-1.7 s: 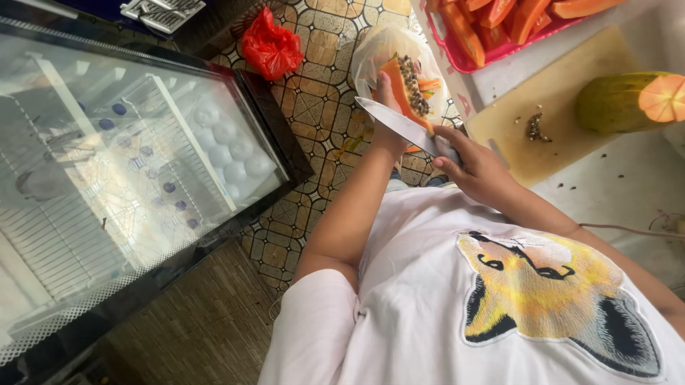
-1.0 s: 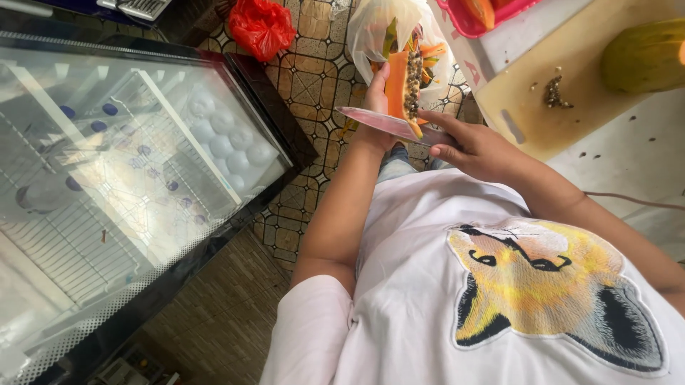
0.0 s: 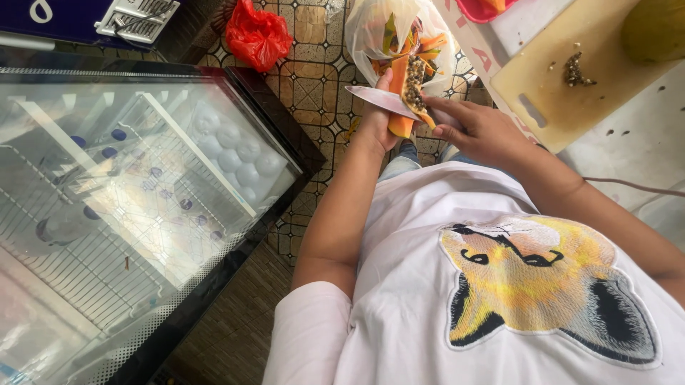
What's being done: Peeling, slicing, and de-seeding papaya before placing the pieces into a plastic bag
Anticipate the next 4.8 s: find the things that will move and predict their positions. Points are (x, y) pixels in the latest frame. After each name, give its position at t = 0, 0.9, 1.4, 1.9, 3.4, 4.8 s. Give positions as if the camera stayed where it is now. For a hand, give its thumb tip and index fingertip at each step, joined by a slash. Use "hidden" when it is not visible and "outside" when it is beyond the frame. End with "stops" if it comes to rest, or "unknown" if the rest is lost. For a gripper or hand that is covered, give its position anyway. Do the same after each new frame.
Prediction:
kitchen knife with black handle: (405, 108) (419, 89) (453, 94) (448, 90) (412, 87) (422, 85)
papaya wedge: (402, 94) (400, 107) (394, 88) (382, 97) (386, 111) (366, 101)
left hand: (387, 70)/(417, 80) (394, 82)/(414, 96) (384, 67)/(406, 83) (369, 75)/(397, 79) (381, 70)/(404, 97) (363, 69)/(371, 67)
right hand: (434, 129)/(425, 98) (432, 107)/(428, 83) (443, 81)/(443, 81) (440, 68)/(439, 88) (423, 105)/(425, 59) (429, 101)/(424, 73)

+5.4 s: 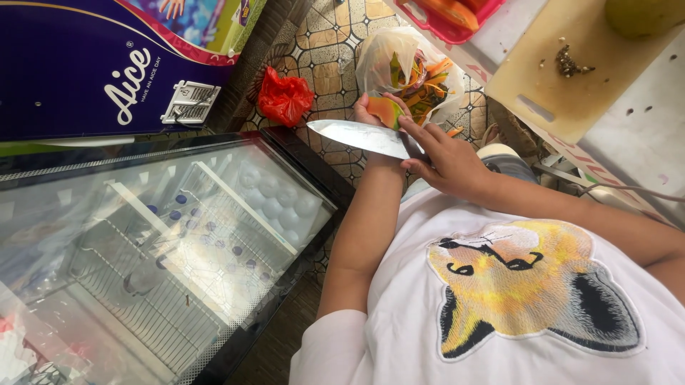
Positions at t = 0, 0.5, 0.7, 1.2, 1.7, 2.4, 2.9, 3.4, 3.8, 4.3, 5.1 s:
kitchen knife with black handle: (385, 141) (392, 132) (393, 136) (397, 129) (403, 129) (400, 106) (423, 67) (375, 147) (378, 141) (376, 127) (383, 102)
papaya wedge: (384, 113) (386, 114) (390, 118) (403, 122) (409, 129) (408, 147) (377, 138) (369, 125) (372, 116) (375, 116) (382, 122)
left hand: (367, 91)/(380, 103) (370, 91)/(385, 97) (376, 92)/(392, 98) (383, 83)/(402, 79) (394, 86)/(415, 85) (404, 94)/(423, 98) (358, 104)/(378, 109) (367, 100)/(377, 104) (369, 88)/(374, 92) (372, 87)/(377, 79) (368, 88)/(388, 77)
right hand: (405, 160)/(401, 117) (411, 155)/(407, 113) (411, 159)/(405, 116) (436, 154)/(415, 122) (433, 142)/(414, 109) (428, 121)/(410, 93) (428, 84)/(419, 63) (388, 157)/(383, 121) (398, 154)/(386, 115) (397, 143)/(391, 108) (404, 120)/(402, 79)

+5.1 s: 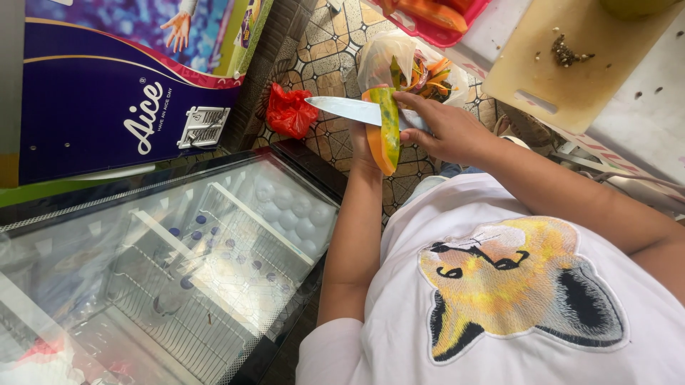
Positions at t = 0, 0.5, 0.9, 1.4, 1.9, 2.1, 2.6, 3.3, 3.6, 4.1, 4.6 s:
kitchen knife with black handle: (377, 114) (386, 108) (391, 109) (438, 139) (425, 122) (442, 126) (369, 159) (373, 133) (378, 127) (401, 118) (430, 117)
papaya wedge: (380, 132) (386, 140) (388, 147) (365, 176) (367, 194) (373, 182) (373, 147) (388, 152) (394, 157) (390, 159) (358, 203)
left hand: (363, 100)/(381, 88) (372, 108)/(389, 95) (371, 115)/(398, 103) (354, 152)/(370, 144) (351, 171)/(367, 161) (349, 156)/(371, 150) (346, 120)/(368, 115) (363, 116)/(381, 111) (372, 123)/(385, 115) (371, 127)/(395, 132) (345, 175)/(366, 173)
right hand: (398, 131)/(393, 90) (403, 122)/(395, 89) (407, 123)/(400, 100) (422, 129)/(419, 132) (415, 113)/(422, 131) (408, 104)/(417, 97) (389, 162)/(375, 140) (393, 143)/(383, 117) (395, 137)/(386, 112) (406, 122)/(397, 113) (409, 98)/(412, 116)

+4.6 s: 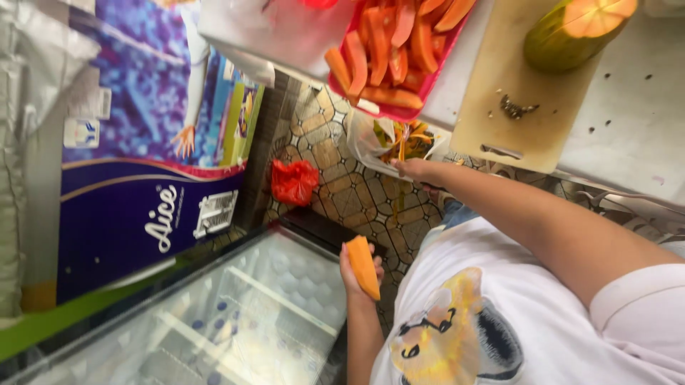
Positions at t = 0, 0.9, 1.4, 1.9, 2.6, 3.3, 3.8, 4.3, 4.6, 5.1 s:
kitchen knife with black handle: (415, 171) (507, 151) (592, 136) (616, 126) (666, 97) (582, 140) (572, 151) (531, 149) (530, 150) (503, 156)
papaya wedge: (363, 266) (407, 97) (497, 25) (512, 13) (499, 30) stops
left hand: (344, 244)/(363, 239) (425, 117)/(413, 79) (497, 46)/(503, 6) (513, 24)/outside (551, 58)/(557, 27) (479, 96)/(481, 82) (473, 125)/(474, 102) (523, 122)/(495, 88) (522, 120)/(499, 89) (517, 124)/(500, 90)
right hand: (391, 160)/(399, 173) (531, 159)/(515, 153) (618, 150)/(597, 139) (640, 135)/(618, 126) (681, 94)/(660, 82) (590, 162)/(592, 157) (587, 157)/(584, 166) (537, 159)/(540, 170) (535, 163)/(537, 172) (509, 161)/(505, 166)

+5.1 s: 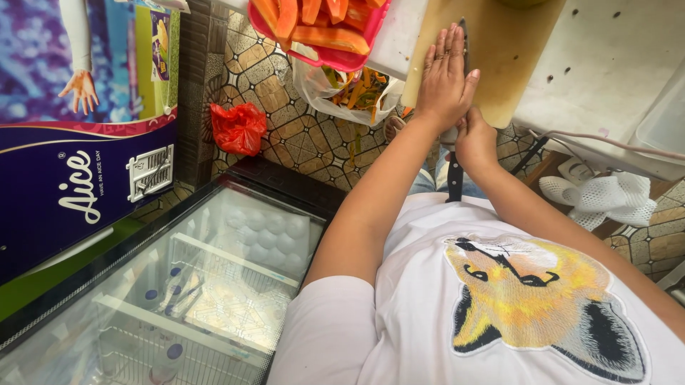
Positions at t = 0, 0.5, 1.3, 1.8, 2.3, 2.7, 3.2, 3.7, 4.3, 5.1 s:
kitchen knife with black handle: (458, 112) (414, 132) (386, 119) (501, 75) outside outside outside (567, 56) (362, 177) (338, 191)
papaya wedge: hidden hidden hidden hidden outside outside (476, 2) (383, 93) (348, 126) (329, 147)
left hand: (476, 71)/(459, 29) (381, 100)/(363, 70) (332, 99)/(324, 92) (427, 61)/(413, 37) outside outside (477, 1)/outside (349, 94)/(370, 80) (325, 121)/(350, 107) (307, 135)/(320, 119)
right hand: (464, 118)/(460, 124) (421, 134)/(430, 141) (392, 128)/(398, 120) (493, 114)/(497, 89) (672, 79)/outside outside (669, 75)/outside (571, 93)/(554, 79) (385, 194)/(366, 157) (359, 205)/(340, 170)

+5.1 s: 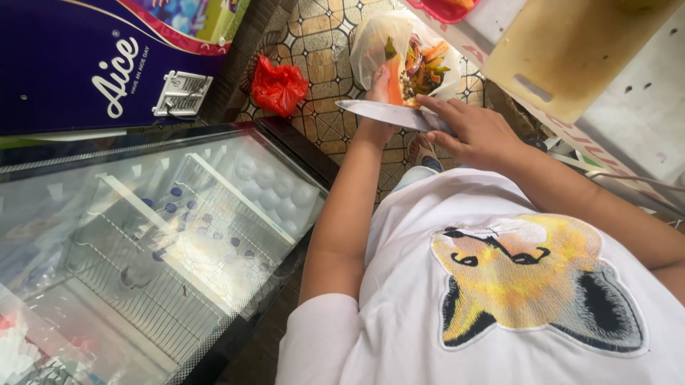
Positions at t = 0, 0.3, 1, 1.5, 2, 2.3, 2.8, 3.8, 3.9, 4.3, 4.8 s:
kitchen knife with black handle: (409, 118) (409, 119) (407, 104) (414, 82) (418, 67) (425, 65) (463, 57) (405, 101) (403, 103) (400, 112) (392, 113)
papaya wedge: (399, 88) (401, 86) (402, 99) (406, 102) (399, 98) (401, 98) (396, 94) (386, 82) (385, 82) (385, 80) (389, 90)
left hand: (385, 66)/(401, 58) (387, 67)/(401, 56) (392, 71)/(401, 64) (399, 77)/(411, 76) (402, 76)/(415, 83) (404, 74)/(418, 83) (382, 75)/(392, 68) (361, 57)/(382, 53) (365, 55)/(385, 58) (369, 56)/(380, 56) (375, 62)/(386, 61)
right hand: (428, 135)/(417, 98) (429, 135)/(416, 105) (423, 113)/(411, 89) (429, 95)/(423, 72) (425, 84)/(421, 58) (428, 81)/(423, 51) (461, 73)/(437, 48) (423, 123)/(409, 91) (423, 124)/(409, 93) (421, 131)/(403, 99) (413, 133)/(399, 99)

